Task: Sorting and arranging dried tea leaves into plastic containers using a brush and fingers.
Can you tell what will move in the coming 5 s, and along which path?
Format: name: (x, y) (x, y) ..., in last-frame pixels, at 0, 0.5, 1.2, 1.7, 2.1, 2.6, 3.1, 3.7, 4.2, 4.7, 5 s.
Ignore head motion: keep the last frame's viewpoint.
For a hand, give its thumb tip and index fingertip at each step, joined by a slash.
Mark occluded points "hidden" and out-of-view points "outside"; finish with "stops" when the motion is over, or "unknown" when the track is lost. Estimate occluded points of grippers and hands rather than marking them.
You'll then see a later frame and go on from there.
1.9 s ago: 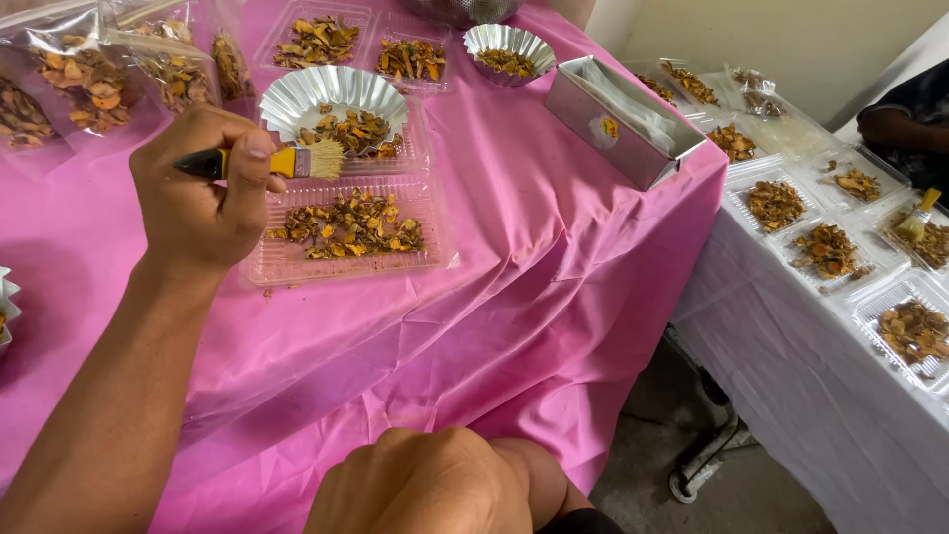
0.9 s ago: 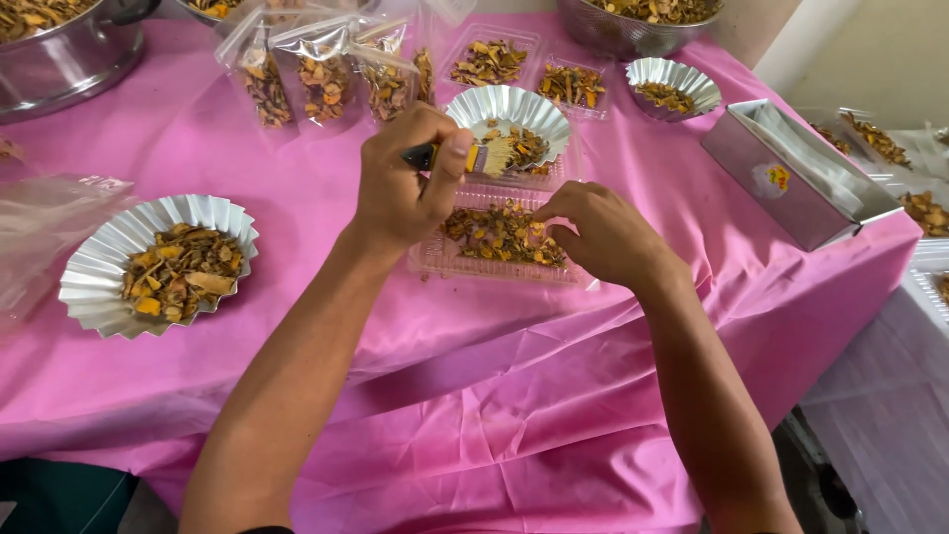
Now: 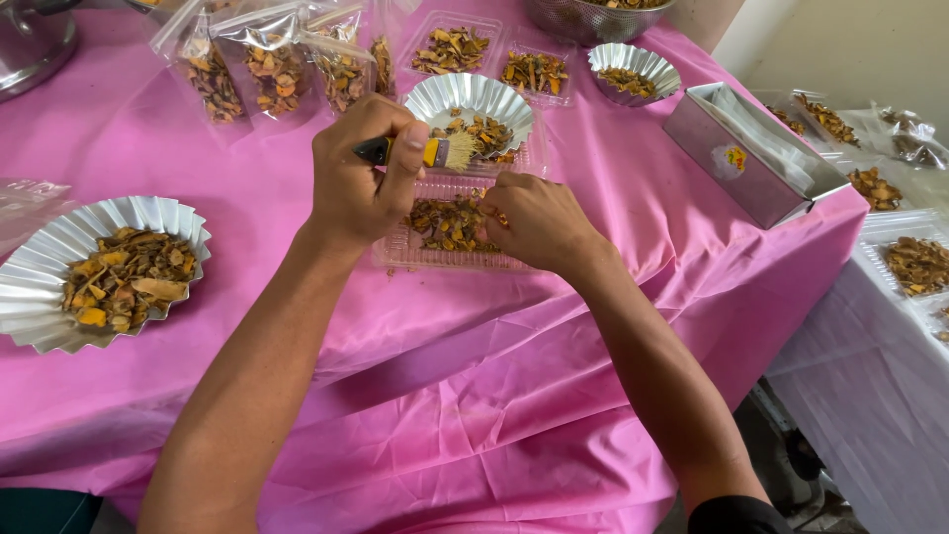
paintbrush with yellow and black handle: (423, 151) (423, 151) (419, 153) (418, 155) (415, 155) (406, 154) (390, 140) (381, 141) (385, 150) (376, 150) (371, 137)
small dried tea leaf piece: hidden hidden hidden (472, 199) (488, 168) (470, 168) (473, 154) (469, 160) (472, 160) (472, 162) hidden
left hand: (419, 130)/(415, 155) (419, 131)/(415, 155) (420, 122)/(416, 157) (417, 122)/(414, 156) (407, 117)/(419, 153) (396, 110)/(410, 149) (379, 103)/(395, 132) (368, 103)/(381, 132) (369, 105)/(384, 135) (360, 98)/(377, 131) (343, 97)/(367, 118)
right hand: (496, 215)/(499, 224) (493, 213)/(491, 222) (482, 206)/(470, 193) (480, 202)/(473, 192) (484, 180)/(477, 177) (482, 170)/(476, 164) (482, 159)/(473, 166) (478, 164)/(473, 180) (479, 163)/(476, 182) (480, 164)/(477, 182) (553, 99)/(540, 115)

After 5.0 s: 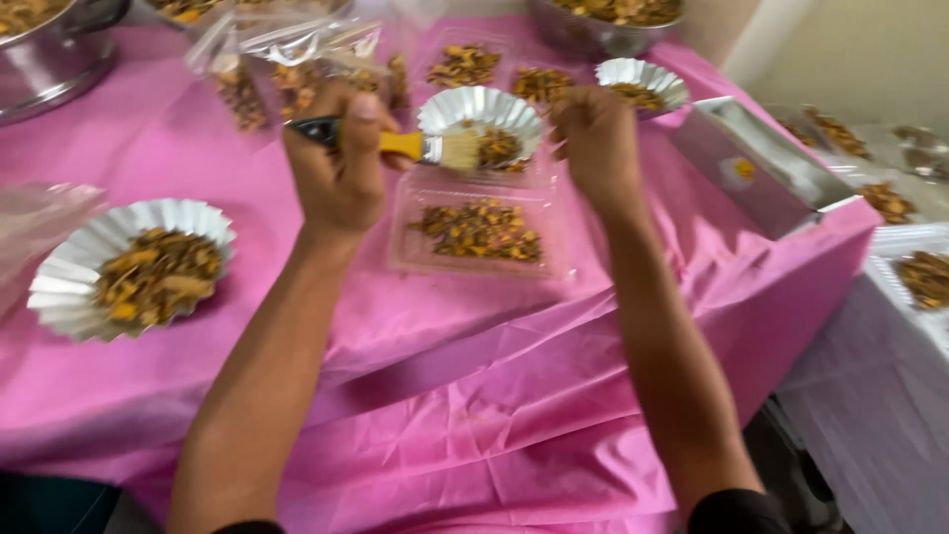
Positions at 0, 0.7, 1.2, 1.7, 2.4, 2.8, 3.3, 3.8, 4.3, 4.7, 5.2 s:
paintbrush with yellow and black handle: (389, 141) (395, 140) (391, 142) (405, 150) (411, 157) (411, 158) (410, 161) (421, 154) (422, 160) (415, 151) (418, 140)
small dried tea leaf piece: hidden hidden hidden hidden hidden hidden (501, 183) (512, 166) (506, 166) (507, 162) (510, 140)
left hand: (364, 104)/(385, 123) (371, 104)/(389, 131) (371, 104)/(387, 136) (392, 113)/(396, 146) (400, 115)/(396, 151) (400, 114)/(398, 152) (397, 118)/(401, 151) (407, 121)/(415, 147) (406, 118)/(414, 146) (393, 108)/(407, 134) (395, 105)/(409, 128)
right hand: (561, 108)/(549, 123) (496, 129)/(505, 151) (511, 129)/(483, 131) (507, 214)/(489, 208) (507, 221)/(493, 220) (507, 219)/(497, 231) (509, 187)/(502, 186) (514, 164)/(509, 169) (514, 164)/(510, 164) (517, 162)/(516, 158) (520, 140)/(516, 144)

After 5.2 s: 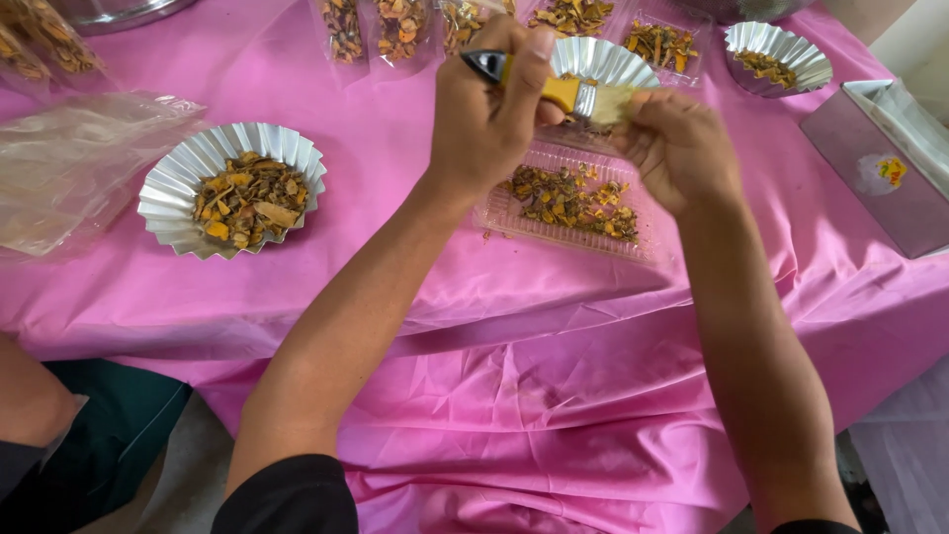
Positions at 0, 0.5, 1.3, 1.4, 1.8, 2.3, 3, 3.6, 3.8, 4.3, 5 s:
paintbrush with yellow and black handle: (550, 88) (540, 76) (547, 90) (550, 96) (546, 100) (549, 109) (534, 102) (536, 91) (530, 110) (511, 95) (484, 86)
small dried tea leaf piece: hidden hidden hidden hidden (586, 173) (601, 163) (596, 143) (599, 136) (598, 138) hidden hidden
left hand: (539, 42)/(539, 74) (533, 41)/(527, 75) (545, 57)/(537, 86) (546, 60)/(540, 91) (544, 58)/(537, 91) (548, 58)/(536, 100) (538, 59)/(533, 95) (535, 52)/(534, 82) (530, 53)/(521, 90) (511, 26)/(515, 82) (472, 25)/(479, 78)
right hand: (638, 106)/(634, 109) (628, 77)/(616, 74) (565, 198)/(550, 192) (571, 200)/(578, 209) (590, 174)/(588, 183) (604, 158)/(604, 156) (595, 151)/(586, 132) (601, 139)/(595, 133) (603, 139)/(597, 135) (597, 136)/(597, 111) (578, 141)/(572, 115)

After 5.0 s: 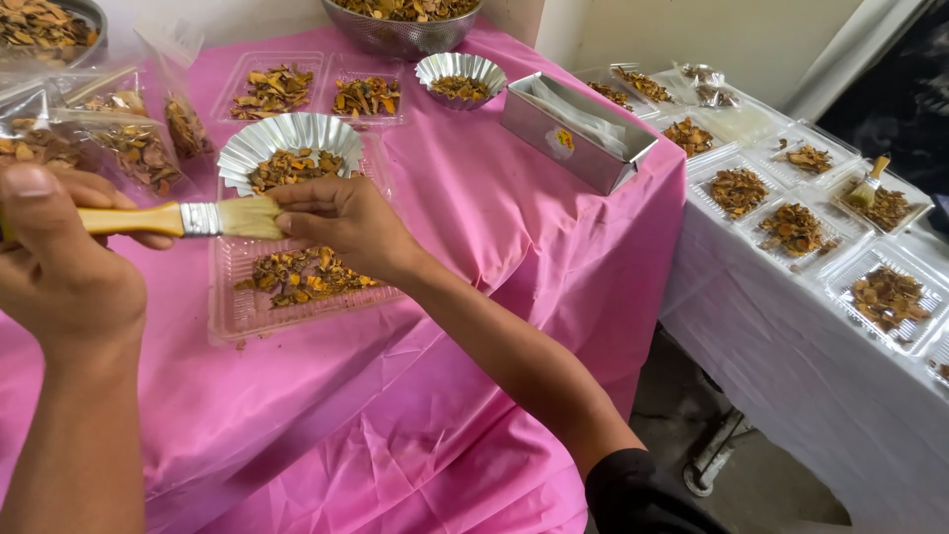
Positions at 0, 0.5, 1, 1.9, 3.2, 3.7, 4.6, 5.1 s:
paintbrush with yellow and black handle: (116, 221) (152, 233) (140, 230) (173, 240) (138, 221) (157, 214) (158, 225) (138, 220)
left hand: (38, 178)/(117, 210) (86, 172)/(142, 210) (92, 178)/(128, 217) (144, 194)/(153, 236) (64, 171)/(142, 203) (85, 171)/(147, 192) (109, 179)/(151, 209) (90, 177)/(133, 210)
right hand: (281, 221)/(268, 199) (281, 200)/(276, 191) (308, 169)/(316, 173) (336, 256)/(334, 264) (312, 212)/(300, 208) (313, 207)/(301, 215) (321, 208)/(307, 213) (321, 135)/(314, 134)

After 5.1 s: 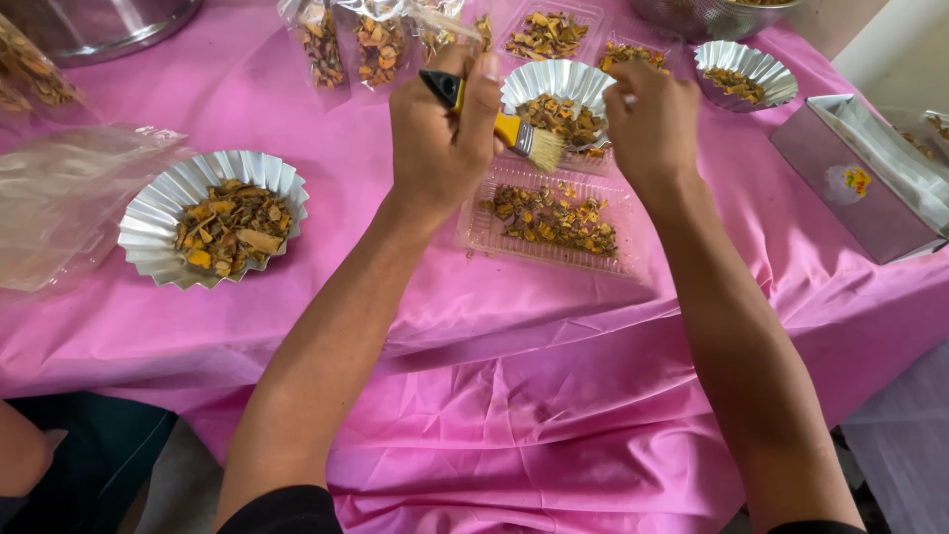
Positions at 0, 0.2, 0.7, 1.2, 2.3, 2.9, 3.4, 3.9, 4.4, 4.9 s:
paintbrush with yellow and black handle: (497, 123) (508, 129) (514, 138) (518, 127) (516, 128) (518, 131) (539, 137) (530, 157) (522, 147) (530, 156)
small dried tea leaf piece: hidden hidden hidden hidden hidden (601, 205) (602, 190) (595, 158) hidden hidden
left hand: (494, 74)/(490, 113) (508, 75)/(487, 120) (519, 90)/(490, 132) (508, 77)/(510, 117) (507, 70)/(513, 113) (510, 73)/(514, 114) (533, 98)/(533, 130) (544, 108)/(520, 146) (536, 107)/(514, 137) (545, 114)/(516, 144)
right hand: (614, 93)/(607, 90) (597, 143)/(617, 181) (616, 213)/(585, 201) (615, 227)/(592, 223) (617, 225)/(612, 240) (617, 208)/(600, 200) (595, 192)/(597, 148) (606, 156)/(612, 126) (600, 103)/(636, 139) (602, 224)/(575, 214)

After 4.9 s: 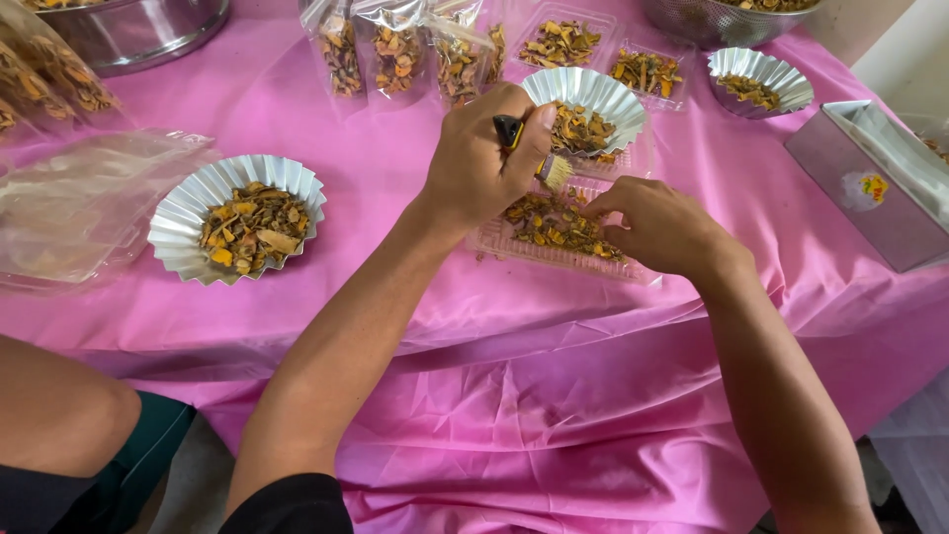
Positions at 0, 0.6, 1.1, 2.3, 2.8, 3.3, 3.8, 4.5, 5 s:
paintbrush with yellow and black handle: (535, 157) (534, 149) (524, 195) (538, 156) (527, 148) (541, 141) (514, 116) (515, 123) (517, 132)
small dried tea leaf piece: hidden hidden hidden (597, 184) (614, 161) (618, 140) hidden hidden hidden
left hand: (549, 117)/(522, 146) (543, 116)/(523, 141) (531, 201)/(534, 196) (553, 143)/(553, 161) (529, 120)/(529, 148) (532, 119)/(542, 132) (505, 97)/(515, 110) (513, 104)/(515, 125) (515, 109)/(516, 132)
right hand: (609, 226)/(582, 216) (610, 219)/(584, 218) (597, 223)/(586, 218) (606, 187)/(606, 199) (623, 166)/(618, 172) (625, 133)/(621, 147) (609, 192)/(603, 202) (584, 206)/(569, 202) (582, 188)/(579, 201)

